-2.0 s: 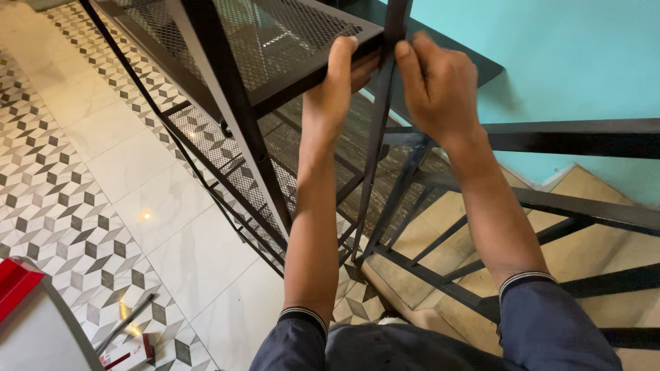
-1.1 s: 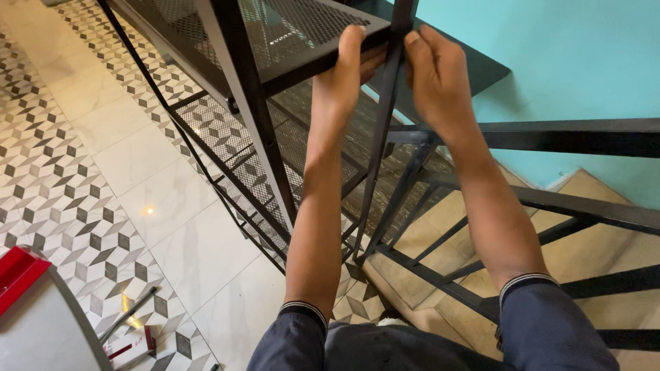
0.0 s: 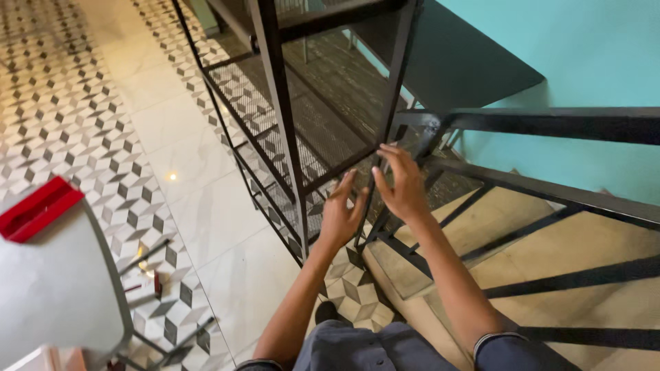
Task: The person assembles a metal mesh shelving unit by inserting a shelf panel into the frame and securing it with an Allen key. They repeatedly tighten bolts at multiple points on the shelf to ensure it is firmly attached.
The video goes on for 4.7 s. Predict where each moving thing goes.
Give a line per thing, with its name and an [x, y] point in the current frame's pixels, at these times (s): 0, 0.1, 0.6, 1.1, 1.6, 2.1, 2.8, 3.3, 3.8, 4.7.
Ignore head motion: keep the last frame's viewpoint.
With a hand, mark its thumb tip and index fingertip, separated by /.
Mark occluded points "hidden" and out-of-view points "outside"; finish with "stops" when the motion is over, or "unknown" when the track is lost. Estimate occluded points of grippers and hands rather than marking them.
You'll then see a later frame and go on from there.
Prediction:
silver Allen key: hidden hidden hidden hidden hidden hidden [47, 211] [47, 211] [47, 211] [56, 226]
left hand: [365, 190]/[353, 169] [365, 208]/[350, 187] [358, 288]/[330, 263] [320, 333]/[288, 315] outside/[187, 361] outside [111, 272]/[81, 265] [96, 239]/[65, 235] [57, 221]/[29, 215] [43, 230]/[26, 223]
right hand: [376, 167]/[380, 151] [374, 190]/[379, 168] [390, 264]/[394, 234] [369, 292]/[370, 261] [281, 318]/[282, 285] [187, 331]/[189, 300] [143, 239]/[144, 220] [109, 210]/[105, 197] [65, 203]/[57, 194] [49, 219]/[47, 218]

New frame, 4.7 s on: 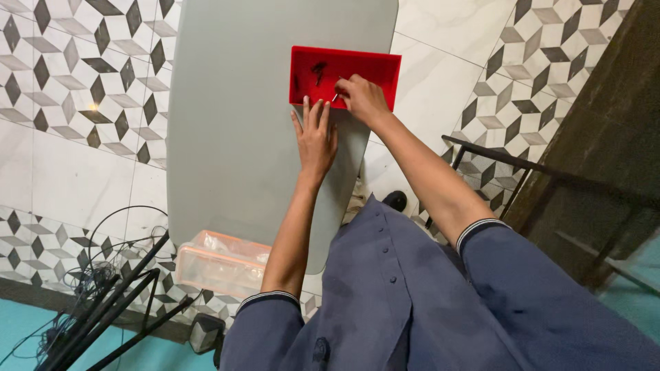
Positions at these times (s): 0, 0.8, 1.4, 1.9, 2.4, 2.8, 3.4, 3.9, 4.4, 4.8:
silver Allen key: [335, 97] [409, 84] [611, 95] outside outside outside outside outside outside outside
left hand: [334, 127]/[327, 102] [380, 108]/[369, 81] [578, 91]/[610, 50] outside outside outside outside outside outside outside
right hand: [340, 96]/[339, 88] [412, 79]/[411, 76] [616, 99]/[618, 99] outside outside outside outside outside outside outside

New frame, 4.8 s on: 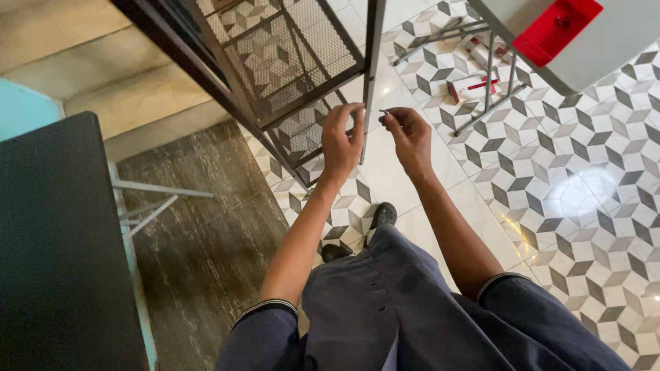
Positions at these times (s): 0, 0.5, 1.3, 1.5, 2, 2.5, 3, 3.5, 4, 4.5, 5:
silver Allen key: [385, 114] [385, 98] [370, 91] [369, 91] [368, 88] [368, 89] [368, 89] [362, 90] [358, 90] [371, 83] [370, 83]
left hand: [362, 113]/[361, 108] [345, 72]/[375, 71] [352, 67]/[370, 77] stops
right hand: [388, 117]/[387, 113] [386, 104]/[385, 99] [372, 98]/[373, 93] [372, 98]/[373, 93] [371, 97]/[373, 91] [370, 98]/[374, 92] [370, 95]/[372, 92] [363, 92]/[362, 95] [352, 106]/[356, 94] [386, 69]/[395, 68] [376, 87]/[380, 71]

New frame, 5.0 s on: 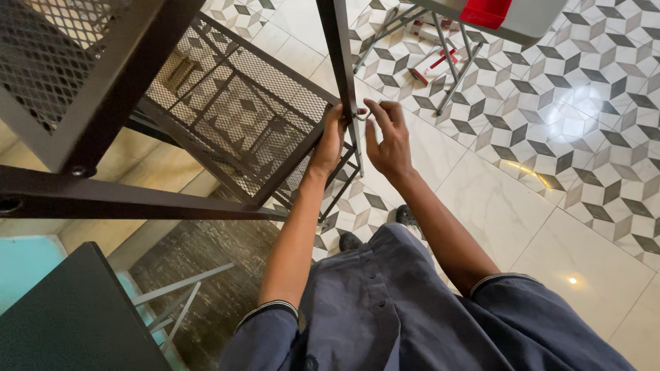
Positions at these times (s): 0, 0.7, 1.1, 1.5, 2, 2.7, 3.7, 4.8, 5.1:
silver Allen key: [362, 117] [356, 121] [346, 132] [354, 119] [360, 117] [355, 123] [352, 122] stops
right hand: [369, 119]/[367, 103] [356, 126]/[350, 140] [347, 138]/[347, 122] [355, 121]/[355, 120] [373, 101]/[370, 104] [362, 121]/[358, 137] [357, 120]/[348, 152] [345, 137]/[354, 127] [347, 134]/[356, 127]

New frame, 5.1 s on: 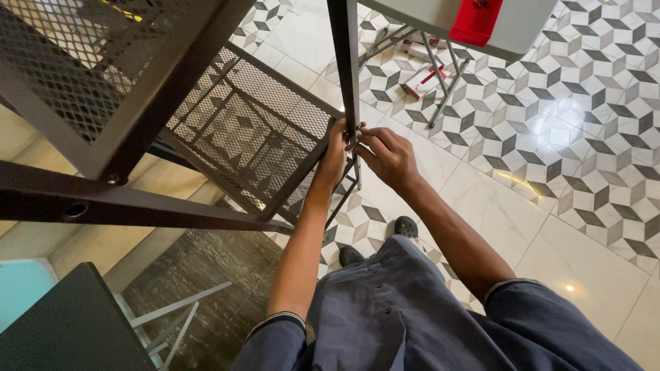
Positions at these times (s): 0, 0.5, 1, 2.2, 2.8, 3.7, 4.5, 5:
silver Allen key: [355, 139] [360, 136] [356, 145] [509, 131] [532, 84] [485, 14] hidden hidden
left hand: [340, 121]/[358, 122] [342, 131]/[358, 128] [339, 140]/[354, 144] [481, 135]/[470, 111] [507, 99]/[496, 76] [484, 24]/outside [490, 20]/outside [485, 28]/outside
right hand: [352, 147]/[361, 140] [366, 145]/[365, 142] [361, 145]/[362, 134] [510, 127]/[512, 124] [533, 81]/[534, 77] [483, 15]/[487, 14] [486, 1]/outside [484, 18]/[486, 12]

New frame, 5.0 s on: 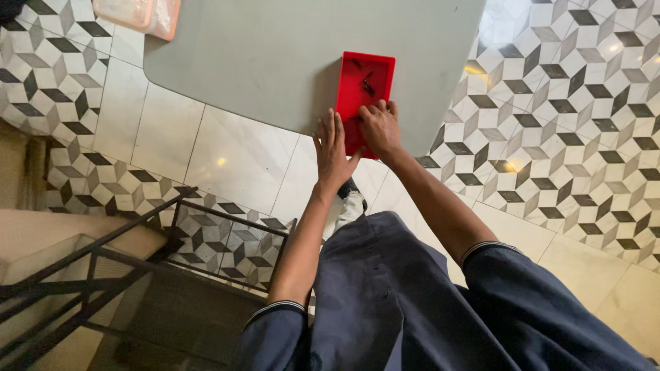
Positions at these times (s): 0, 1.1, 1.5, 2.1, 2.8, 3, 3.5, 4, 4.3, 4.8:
silver Allen key: hidden [375, 237] [366, 321] outside outside outside outside outside outside outside
black bolt: hidden [366, 234] [348, 316] outside outside outside outside outside outside outside
left hand: [363, 150]/[335, 114] [371, 246]/[341, 240] [357, 324]/[326, 329] outside outside outside outside outside outside outside
right hand: [363, 121]/[364, 116] [374, 239]/[376, 233] [355, 318]/[357, 312] outside outside outside outside outside outside outside

